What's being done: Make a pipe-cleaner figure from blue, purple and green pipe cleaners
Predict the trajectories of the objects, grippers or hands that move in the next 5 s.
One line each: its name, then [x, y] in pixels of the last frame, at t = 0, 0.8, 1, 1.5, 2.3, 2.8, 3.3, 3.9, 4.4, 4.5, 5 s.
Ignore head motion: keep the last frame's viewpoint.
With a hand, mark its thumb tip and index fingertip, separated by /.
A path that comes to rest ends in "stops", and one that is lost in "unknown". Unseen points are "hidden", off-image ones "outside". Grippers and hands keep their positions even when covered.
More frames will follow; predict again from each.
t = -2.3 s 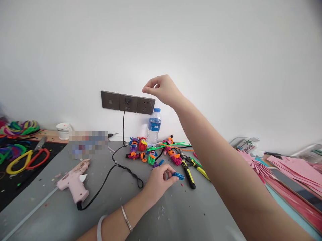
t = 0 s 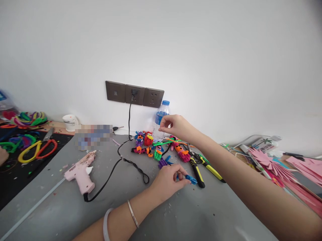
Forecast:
folded blue pipe-cleaner piece: [190, 179] [177, 175] [177, 176] [187, 175] [188, 176] [187, 174] [181, 166] [170, 149] [168, 147] stops
left hand: [190, 183]/[188, 179] [185, 178]/[184, 177] [185, 179]/[184, 177] [188, 178]/[186, 176] [188, 179]/[186, 176] [187, 177]/[186, 174] [182, 167]/[179, 166] [169, 150]/[166, 151] [167, 148]/[163, 147] stops
right hand: [160, 129]/[163, 130] [153, 152]/[158, 150] [153, 153]/[154, 148] [165, 147]/[165, 145] [171, 149]/[164, 148] [184, 134]/[191, 139] [190, 132]/[195, 136] [198, 135]/[198, 145] [176, 157]/[176, 153] [175, 163]/[179, 164] [182, 168]/[178, 166]

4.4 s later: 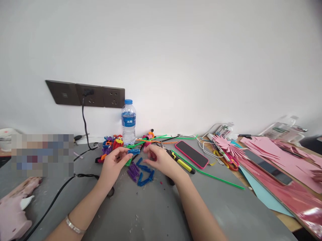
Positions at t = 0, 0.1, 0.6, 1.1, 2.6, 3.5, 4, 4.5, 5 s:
tiny blue pipe-cleaner snippet: hidden hidden hidden hidden [145, 145] [141, 150] [141, 153] stops
right hand: [144, 161]/[144, 156] [144, 167]/[147, 167] [151, 171]/[147, 169] [150, 167]/[150, 167] [148, 147]/[150, 147] [144, 150]/[145, 152] [143, 150]/[143, 154] [144, 151]/[143, 155] [144, 153]/[144, 156]

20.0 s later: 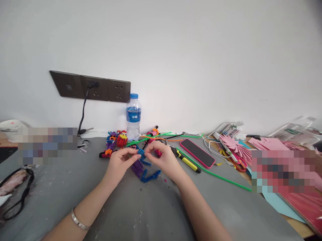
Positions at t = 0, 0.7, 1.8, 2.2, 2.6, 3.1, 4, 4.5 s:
folded blue pipe-cleaner piece: [141, 153] [140, 152] [140, 152] [141, 152] [141, 153] [135, 147] [138, 148] [138, 148]
left hand: [139, 155]/[139, 154] [139, 155]/[139, 153] [139, 155]/[139, 153] [139, 156]/[139, 153] [140, 155]/[139, 153] [136, 147]/[133, 146] [137, 149]/[135, 148] [137, 149]/[134, 149]
right hand: [146, 153]/[146, 156] [146, 153]/[146, 156] [145, 152]/[146, 155] [146, 153]/[146, 156] [145, 153]/[146, 155] [151, 148]/[150, 151] [151, 145]/[151, 148] [151, 143]/[152, 147]

